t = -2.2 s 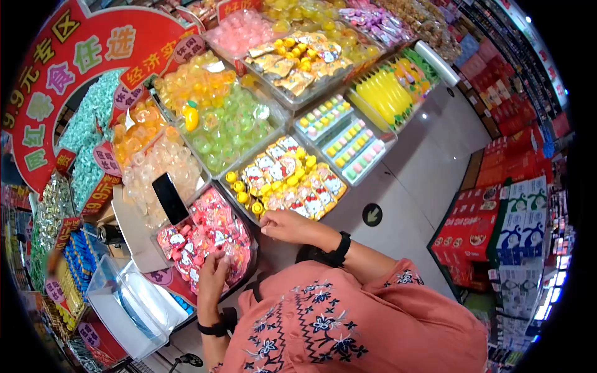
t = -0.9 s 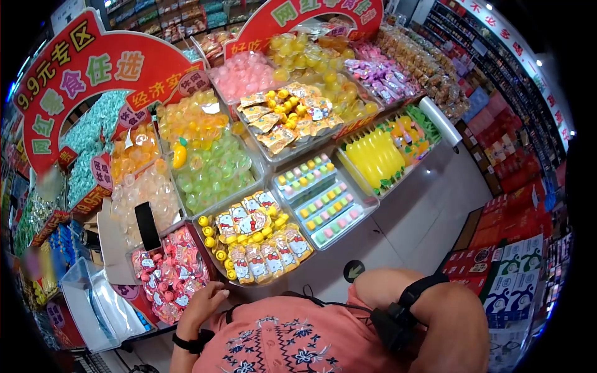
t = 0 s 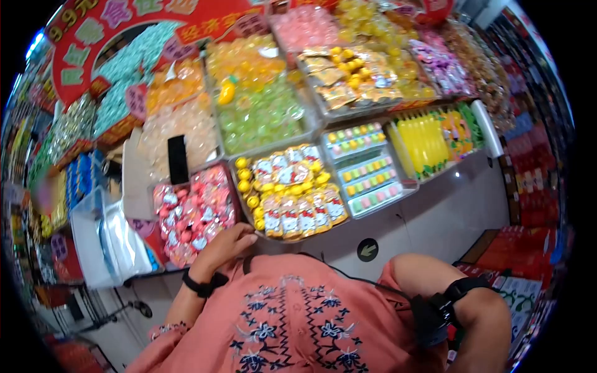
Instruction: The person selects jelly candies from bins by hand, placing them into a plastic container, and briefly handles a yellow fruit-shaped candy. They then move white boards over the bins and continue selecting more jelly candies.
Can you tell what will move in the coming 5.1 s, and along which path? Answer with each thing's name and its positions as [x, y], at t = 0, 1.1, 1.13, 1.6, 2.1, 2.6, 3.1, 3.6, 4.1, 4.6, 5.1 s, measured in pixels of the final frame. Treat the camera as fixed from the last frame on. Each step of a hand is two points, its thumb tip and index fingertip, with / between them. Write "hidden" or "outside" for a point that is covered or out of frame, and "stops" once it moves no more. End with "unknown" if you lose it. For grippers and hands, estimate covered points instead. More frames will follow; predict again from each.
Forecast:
black smartphone: [178, 159] [178, 159] [178, 159] [177, 159] [178, 159] [177, 154] [238, 152] [351, 98] [386, 86] [384, 84] [382, 82]
left hand: [254, 239]/[251, 230] [189, 203]/[190, 200] [186, 198]/[185, 194] [181, 177]/[167, 173] [180, 172]/[163, 169] [191, 169]/[165, 157] [248, 181]/[229, 160] [258, 175]/[245, 160] [220, 210]/[216, 204] [219, 216]/[219, 215] [201, 201]/[205, 200]

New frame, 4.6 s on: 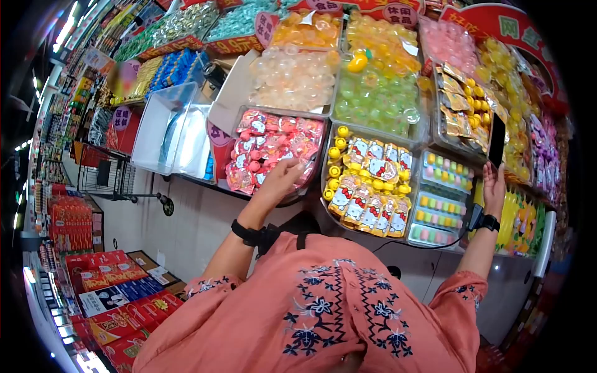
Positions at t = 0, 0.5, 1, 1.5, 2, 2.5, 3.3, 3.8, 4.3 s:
pale translucent jelly cup: hidden hidden hidden [288, 88] [307, 112] [315, 115] [339, 137] [345, 129] [339, 129]
left hand: [302, 165]/[300, 165] [291, 142]/[294, 144] [317, 96]/[310, 79] [281, 78]/[294, 84] [298, 100]/[318, 113] [313, 111]/[315, 116] [314, 104]/[308, 91] [332, 117]/[333, 101] [331, 132]/[331, 108]
right hand: [501, 165]/[496, 162] [503, 166]/[497, 165] [427, 162]/[421, 161] [350, 142]/[350, 141] [302, 124]/[317, 105] [321, 115]/[319, 116] [347, 132]/[337, 133] [356, 123]/[344, 117] [346, 123]/[334, 115]

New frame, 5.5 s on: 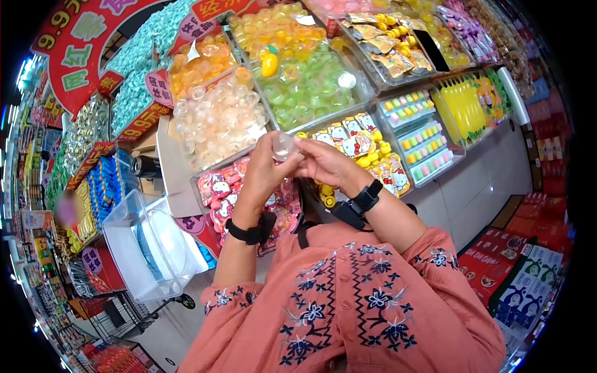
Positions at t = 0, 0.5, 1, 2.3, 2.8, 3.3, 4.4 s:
clear plastic container: [148, 246] [148, 246] [148, 246] [136, 272] [150, 155] [311, 83] [323, 94]
pale translucent jelly cup: hidden hidden [276, 164] [269, 169] [320, 141] [418, 128] [404, 110]
pale translucent jelly cup: [283, 145] [286, 149] hidden [177, 312] hidden hidden hidden
left hand: [296, 156]/[280, 135] [301, 161]/[281, 138] [201, 225]/[196, 215] [160, 318]/[162, 312] [156, 254]/[156, 231] [287, 137]/[295, 137] [229, 128]/[223, 129]
right hand: [298, 138]/[284, 143] [299, 134]/[281, 144] [278, 145]/[267, 164] [271, 148]/[259, 168] [331, 121]/[310, 139] [437, 116]/[409, 118] [417, 98]/[400, 103]

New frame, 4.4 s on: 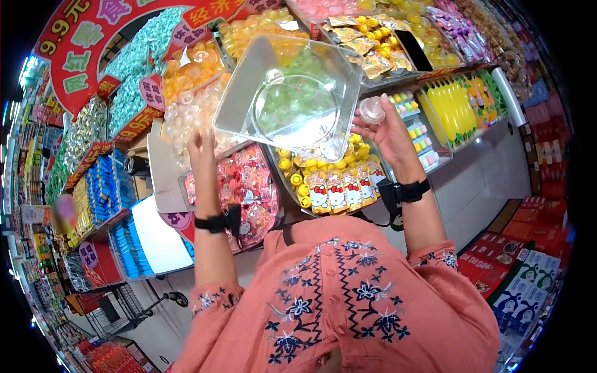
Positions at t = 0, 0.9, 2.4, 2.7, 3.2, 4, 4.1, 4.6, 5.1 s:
clear plastic container: [290, 98] [307, 104] stops
pale translucent jelly cup: [371, 111] [380, 101] hidden hidden hidden hidden hidden hidden hidden
handful of pale jelly cups: hidden hidden hidden [173, 126] [194, 106] [263, 141] [261, 143] [256, 136] [252, 141]
left hand: [205, 132]/[203, 132] [265, 156]/[263, 155] [201, 136]/[183, 126] [200, 135]/[184, 127] [226, 113]/[211, 98] [216, 122]/[198, 109] [218, 126]/[200, 110] [222, 128]/[210, 116] [222, 127]/[210, 118]
right hand: [384, 98]/[368, 104] [381, 84]/[379, 87] [299, 139]/[304, 134] [297, 142]/[303, 136] [281, 108]/[282, 114] [286, 138]/[281, 132] [286, 139]/[284, 132] [286, 135]/[290, 124] [286, 136]/[288, 122]

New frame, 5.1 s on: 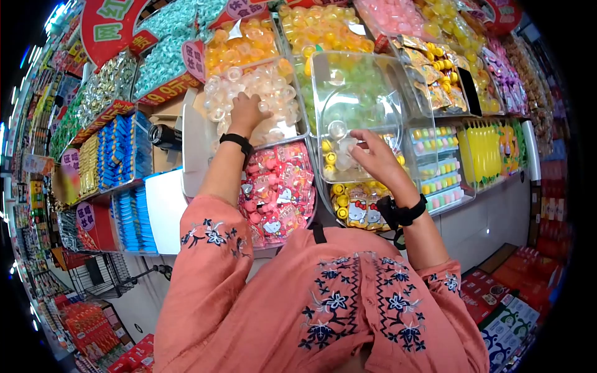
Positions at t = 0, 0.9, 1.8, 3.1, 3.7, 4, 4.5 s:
handful of pale jelly cups: hidden hidden hidden [271, 111] [265, 102] [360, 124] [344, 152]
left hand: [270, 115]/[258, 101] [270, 108]/[267, 92] [275, 112]/[270, 93] [284, 119]/[272, 104] [270, 91]/[265, 94] [357, 137]/[354, 112] [278, 120]/[271, 96]
right hand: [352, 148]/[353, 133] [352, 146]/[351, 136] [338, 136]/[332, 141] [343, 133]/[341, 143] [355, 122]/[345, 130] [372, 106]/[343, 115] [352, 126]/[345, 131]

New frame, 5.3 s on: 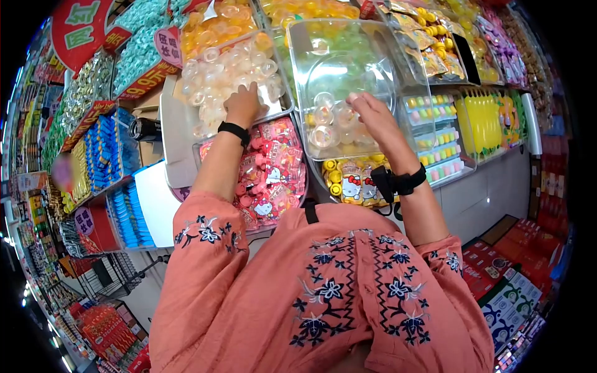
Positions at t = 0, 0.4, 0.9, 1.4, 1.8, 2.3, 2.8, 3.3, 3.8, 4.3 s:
handful of pale jelly cups: hidden [256, 99] [252, 108] [311, 87] [332, 108] [332, 108] [332, 108] [332, 108] [332, 108] hidden
handful of pale jelly cups: hidden hidden hidden hidden hidden hidden hidden [236, 97] [228, 100] [312, 71]
left hand: [266, 109]/[252, 88] [266, 106]/[253, 88] [261, 95]/[259, 95] [319, 90]/[307, 68] [235, 98]/[213, 91] [240, 104]/[215, 92] [248, 108]/[222, 92] [246, 101]/[222, 88] [237, 94]/[223, 88] [321, 81]/[307, 50]
right hand: [352, 96]/[350, 104] [351, 98]/[347, 104] [356, 95]/[350, 101] [357, 71]/[330, 83] [351, 85]/[342, 87] [346, 87]/[339, 90] [348, 89]/[341, 94] [350, 90]/[342, 95] [353, 90]/[344, 96] [367, 69]/[343, 74]

